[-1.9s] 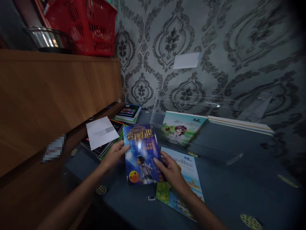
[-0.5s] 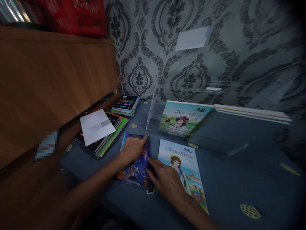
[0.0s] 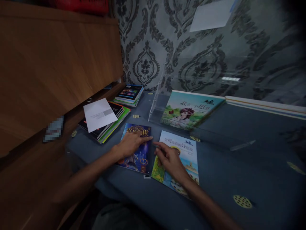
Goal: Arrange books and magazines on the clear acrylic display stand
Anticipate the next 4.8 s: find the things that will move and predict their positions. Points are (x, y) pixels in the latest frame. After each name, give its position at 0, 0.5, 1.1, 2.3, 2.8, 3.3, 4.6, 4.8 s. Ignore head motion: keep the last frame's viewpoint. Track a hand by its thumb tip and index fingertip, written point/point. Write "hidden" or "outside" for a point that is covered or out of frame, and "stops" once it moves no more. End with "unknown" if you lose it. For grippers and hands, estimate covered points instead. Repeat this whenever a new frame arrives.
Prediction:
dark blue-purple book with gold title: (135, 149) (134, 148) (133, 149) (135, 149) (135, 147) (135, 145) (139, 131) (139, 131)
left hand: (140, 140)/(151, 137) (133, 173)/(150, 169) (110, 163)/(118, 158) (126, 139)/(128, 130) (126, 134)/(128, 131) (125, 132)/(127, 129) (126, 118)/(132, 120) (129, 129)/(132, 123)
right hand: (155, 147)/(149, 143) (154, 151)/(148, 148) (116, 147)/(114, 138) (142, 140)/(147, 131) (143, 140)/(148, 131) (143, 138)/(148, 128) (144, 140)/(143, 132) (146, 142)/(144, 133)

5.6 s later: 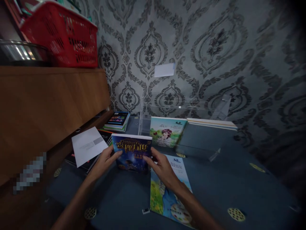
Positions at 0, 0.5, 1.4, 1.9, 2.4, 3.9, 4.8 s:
dark blue-purple book with gold title: (131, 153) (128, 173) (128, 176) (126, 176) (128, 177) (140, 160) (133, 142)
left hand: (122, 151)/(125, 148) (115, 173)/(124, 165) (114, 176)/(123, 171) (131, 219)/(145, 210) (110, 204)/(120, 183) (121, 158)/(126, 154) (123, 147)/(121, 140)
right hand: (143, 156)/(140, 153) (147, 175)/(135, 172) (143, 165)/(139, 158) (144, 165)/(139, 155) (143, 179)/(137, 169) (150, 164)/(146, 155) (147, 147)/(146, 147)

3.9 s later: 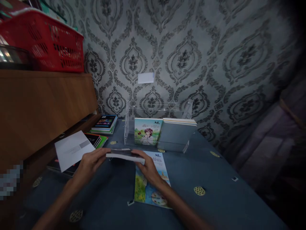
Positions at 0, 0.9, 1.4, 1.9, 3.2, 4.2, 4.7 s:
dark blue-purple book with gold title: (125, 156) (119, 141) (144, 122) (146, 125) (148, 130) stops
left hand: (107, 155)/(112, 152) (110, 147)/(108, 140) (132, 128)/(129, 120) (137, 131)/(134, 122) (138, 136)/(136, 132) (138, 136)/(136, 132) (135, 140)/(135, 138)
right hand: (134, 159)/(131, 151) (131, 144)/(131, 144) (153, 128)/(152, 123) (156, 130)/(155, 127) (156, 131)/(155, 130) (152, 134)/(150, 132) (152, 139)/(150, 133)

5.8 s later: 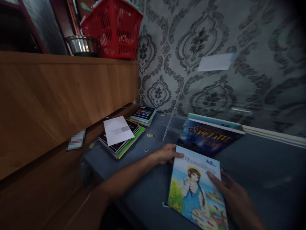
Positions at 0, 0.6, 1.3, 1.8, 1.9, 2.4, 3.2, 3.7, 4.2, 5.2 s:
light blue book with girl in overalls: (197, 187) (194, 203) (195, 203) (193, 199) stops
thin white booklet: (118, 130) (118, 130) (118, 128) (120, 130) (121, 131) (129, 137) (147, 154) (149, 166) stops
left hand: (188, 159)/(183, 154) (170, 155)/(167, 152) (129, 144)/(129, 135) (121, 146)/(119, 138) (121, 145)/(121, 140) (127, 153)/(131, 150) (138, 129)/(141, 126) (152, 157)/(160, 152) (146, 158)/(145, 148) (147, 173)/(143, 152)
right hand: (204, 170)/(208, 166) (200, 180)/(196, 173) (204, 167)/(201, 163) (168, 162)/(164, 161) (161, 159)/(157, 158) (145, 150)/(138, 146) (155, 163)/(153, 164) (156, 169)/(156, 160) (158, 170)/(156, 159) (151, 178)/(155, 166)

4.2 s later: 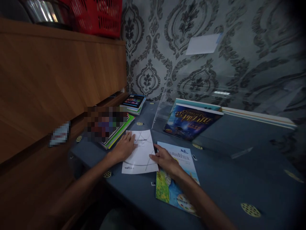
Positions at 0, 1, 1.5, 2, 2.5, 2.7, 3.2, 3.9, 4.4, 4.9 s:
thin white booklet: (139, 152) (137, 152) (138, 153) (138, 152) (138, 152) (137, 152) (136, 152) (150, 134) (147, 131) (197, 110)
left hand: (137, 146)/(135, 136) (138, 159)/(133, 140) (136, 158)/(133, 142) (143, 145)/(149, 139) (135, 162)/(135, 148) (133, 153)/(131, 140) (132, 140)/(127, 134) (141, 132)/(142, 127) (140, 131)/(142, 128) (171, 114)/(171, 118)
right hand: (148, 155)/(146, 145) (141, 163)/(145, 151) (138, 185)/(139, 169) (167, 171)/(165, 159) (155, 161)/(151, 149) (145, 158)/(143, 146) (146, 161)/(144, 151) (165, 142)/(162, 144) (164, 142)/(164, 149) (215, 123)/(208, 123)

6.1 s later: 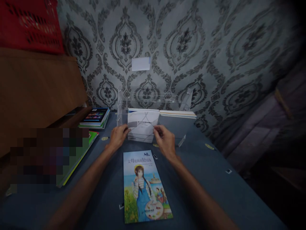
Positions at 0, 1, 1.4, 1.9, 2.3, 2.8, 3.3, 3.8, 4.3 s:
thin white booklet: (142, 126) (142, 125) (142, 125) (142, 126) (129, 117) (93, 94) (104, 92) (129, 107) (139, 112)
left hand: (129, 130)/(129, 132) (127, 130)/(128, 129) (127, 124)/(129, 125) (128, 123)/(130, 123) (117, 116)/(119, 112) (82, 101)/(79, 95) (93, 100)/(91, 92) (118, 110)/(121, 101) (127, 122)/(133, 121)
right hand: (154, 130)/(152, 129) (152, 133)/(149, 129) (152, 134)/(149, 129) (151, 134)/(148, 129) (150, 125)/(145, 121) (145, 118)/(143, 110) (145, 121)/(142, 114) (145, 122)/(142, 116) (147, 123)/(143, 112)

